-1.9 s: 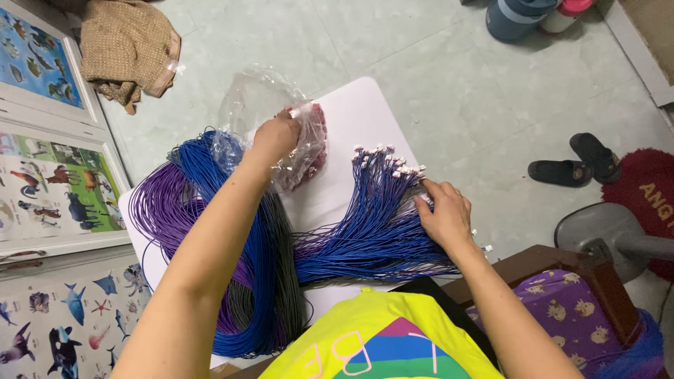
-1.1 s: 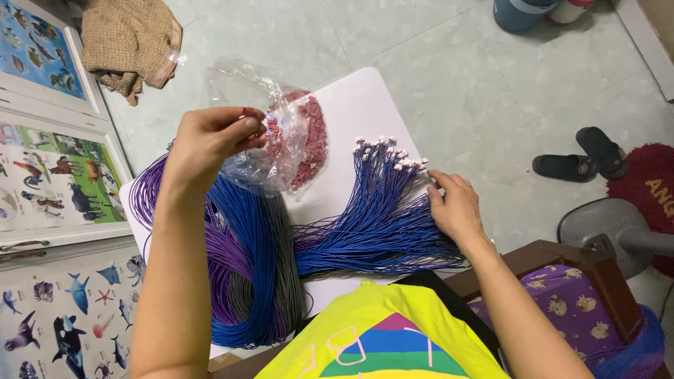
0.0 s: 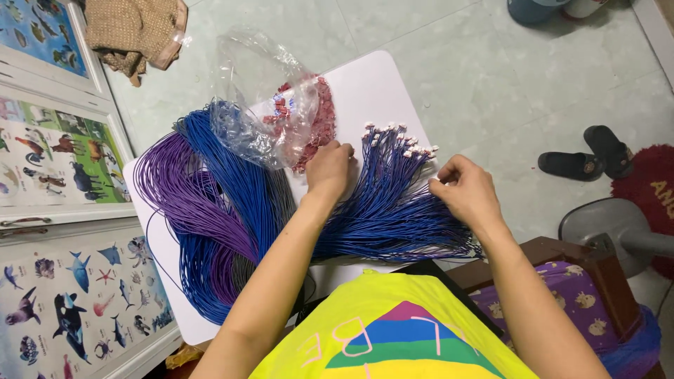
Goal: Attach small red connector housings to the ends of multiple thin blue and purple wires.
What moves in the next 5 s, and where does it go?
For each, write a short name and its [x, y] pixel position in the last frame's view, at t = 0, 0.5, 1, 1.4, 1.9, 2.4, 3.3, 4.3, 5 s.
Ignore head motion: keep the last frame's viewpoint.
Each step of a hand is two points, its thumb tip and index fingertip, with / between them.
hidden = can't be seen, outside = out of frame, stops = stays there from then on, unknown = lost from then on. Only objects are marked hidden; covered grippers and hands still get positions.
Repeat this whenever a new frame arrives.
thin wire with white plug: hidden hidden hidden hidden hidden [446, 181] [436, 166] [429, 167] [429, 176]
left hand: [351, 161]/[349, 157] [413, 180]/[413, 173] [422, 185]/[424, 173] [421, 189]/[421, 178] [425, 191]/[425, 180] [369, 152]/[368, 145] [422, 177]/[431, 164] [426, 177]/[424, 160] [421, 180]/[423, 169]
right hand: [431, 182]/[442, 178] [422, 177]/[418, 184] [434, 181]/[428, 184] [433, 188]/[429, 187] [433, 187]/[427, 189] [449, 182]/[454, 179] [441, 170]/[432, 172] [437, 169]/[431, 171] [434, 177]/[428, 179]

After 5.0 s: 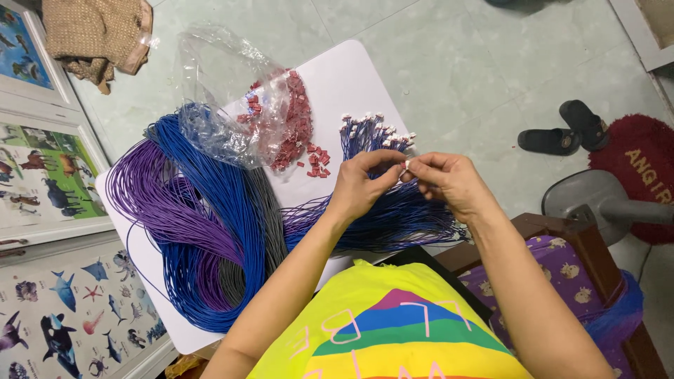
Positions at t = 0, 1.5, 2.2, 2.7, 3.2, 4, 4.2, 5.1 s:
left hand: [399, 170]/[401, 158] [322, 155]/[319, 149] [323, 157]/[319, 149] [328, 158]/[323, 154] [327, 150]/[325, 146] [329, 150]/[324, 146] [333, 148]/[325, 143] [423, 177]/[420, 169]
right hand: [413, 166]/[407, 168] [433, 167]/[439, 163] [439, 160]/[433, 155] [440, 162]/[437, 161] [436, 161]/[433, 161] [429, 164]/[421, 165] [429, 160]/[423, 164] [437, 167]/[433, 160]

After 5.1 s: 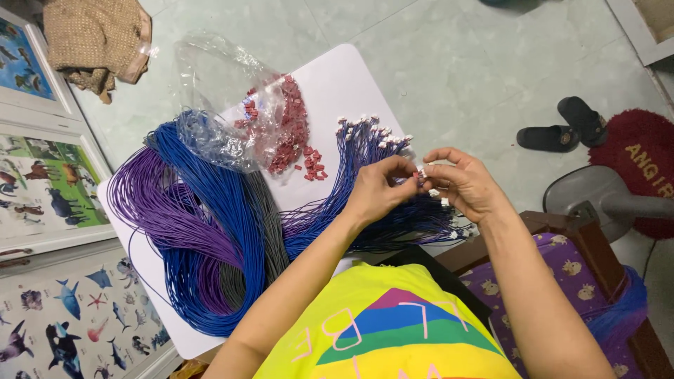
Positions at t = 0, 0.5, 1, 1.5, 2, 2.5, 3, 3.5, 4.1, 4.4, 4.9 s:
thin wire with white plug: [421, 171] [423, 169] [419, 170] [424, 161] [434, 157] stops
thin wire with white plug: hidden hidden hidden hidden hidden [426, 165] [403, 169] [407, 167] [413, 176] [417, 181] hidden
left hand: [417, 178]/[414, 170] [416, 177]/[417, 167] [412, 175]/[413, 163] [351, 160]/[342, 148] [318, 154]/[312, 155] [328, 146]/[330, 147] [395, 170]/[392, 144] [405, 174]/[405, 161] [410, 182]/[410, 171] [411, 187]/[416, 175] [391, 167]/[390, 147]
right hand: [430, 167]/[427, 160] [429, 170]/[421, 172] [427, 168]/[416, 170] [432, 178]/[427, 169] [442, 171]/[449, 152] [430, 167]/[430, 164] [405, 173]/[402, 176] [413, 171]/[408, 175] [420, 178]/[415, 182] [425, 179]/[419, 183] [432, 182]/[425, 177]

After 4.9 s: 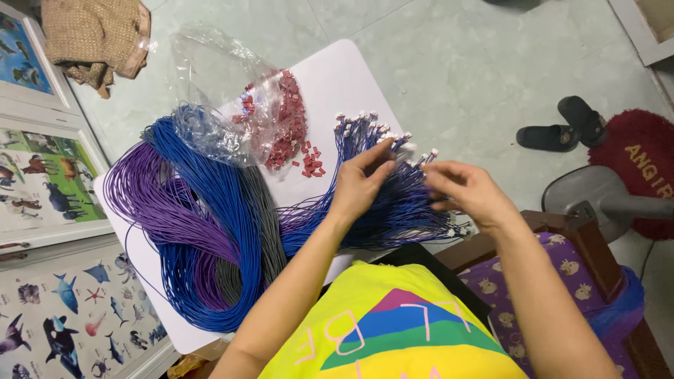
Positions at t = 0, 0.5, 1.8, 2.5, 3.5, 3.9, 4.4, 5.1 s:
thin wire with white plug: hidden [431, 175] [411, 171] [425, 157] hidden hidden hidden hidden
left hand: [390, 161]/[389, 141] [321, 151]/[315, 150] [406, 177]/[407, 166] [417, 167]/[408, 140] [395, 163]/[400, 147] [408, 175]/[404, 167] [391, 171]/[393, 155] [392, 175]/[399, 149]
right hand: [430, 176]/[423, 172] [435, 182]/[431, 173] [417, 172]/[411, 178] [428, 158]/[426, 152] [431, 165]/[432, 166] [439, 163]/[440, 164] [414, 166]/[421, 163] [427, 164]/[428, 154]

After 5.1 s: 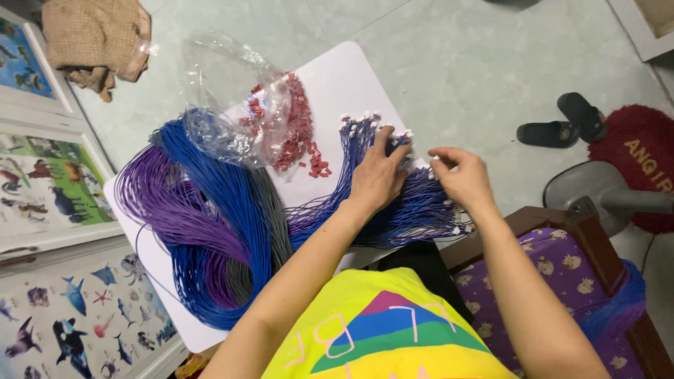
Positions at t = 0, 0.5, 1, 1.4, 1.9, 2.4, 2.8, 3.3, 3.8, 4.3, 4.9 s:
thin wire with white plug: [434, 159] [420, 170] [426, 170] [428, 174] [423, 184] [421, 184] [412, 175] hidden hidden hidden hidden
left hand: [399, 174]/[405, 148] [324, 173]/[322, 167] [327, 169]/[326, 163] [417, 182]/[419, 171] [417, 190]/[419, 180] [416, 195]/[421, 182] [403, 184]/[406, 166] [300, 173]/[302, 169] [401, 196]/[403, 186] [405, 170]/[404, 171] [406, 174]/[407, 173]
right hand: [432, 162]/[432, 152] [426, 171]/[425, 172] [433, 172]/[426, 172] [429, 180]/[429, 162] [428, 184]/[422, 187] [426, 184]/[422, 191] [421, 179]/[415, 182] [435, 168]/[439, 167] [415, 148]/[419, 157] [419, 172]/[427, 162] [426, 181]/[424, 172]

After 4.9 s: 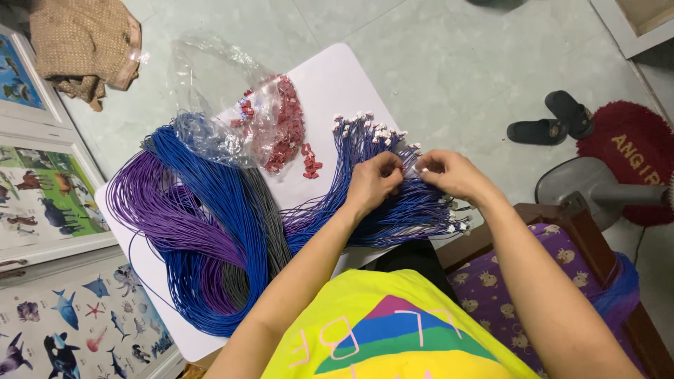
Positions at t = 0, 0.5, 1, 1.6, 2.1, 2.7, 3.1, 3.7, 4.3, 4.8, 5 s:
left hand: [400, 170]/[401, 169] [401, 171]/[401, 168] [404, 178]/[408, 171] [411, 180]/[410, 179] [398, 158]/[395, 157] [401, 175]/[403, 165] [412, 178]/[411, 170] [415, 179]/[412, 171] [405, 165]/[404, 155] [320, 166]/[314, 162] [321, 167]/[315, 161]
right hand: [420, 176]/[417, 168] [418, 172]/[419, 165] [423, 180]/[421, 171] [421, 184]/[427, 182] [418, 186]/[427, 183] [420, 177]/[414, 168] [422, 172]/[420, 165] [420, 172]/[417, 174] [424, 173]/[418, 173] [420, 169]/[417, 166] [423, 168]/[419, 164]

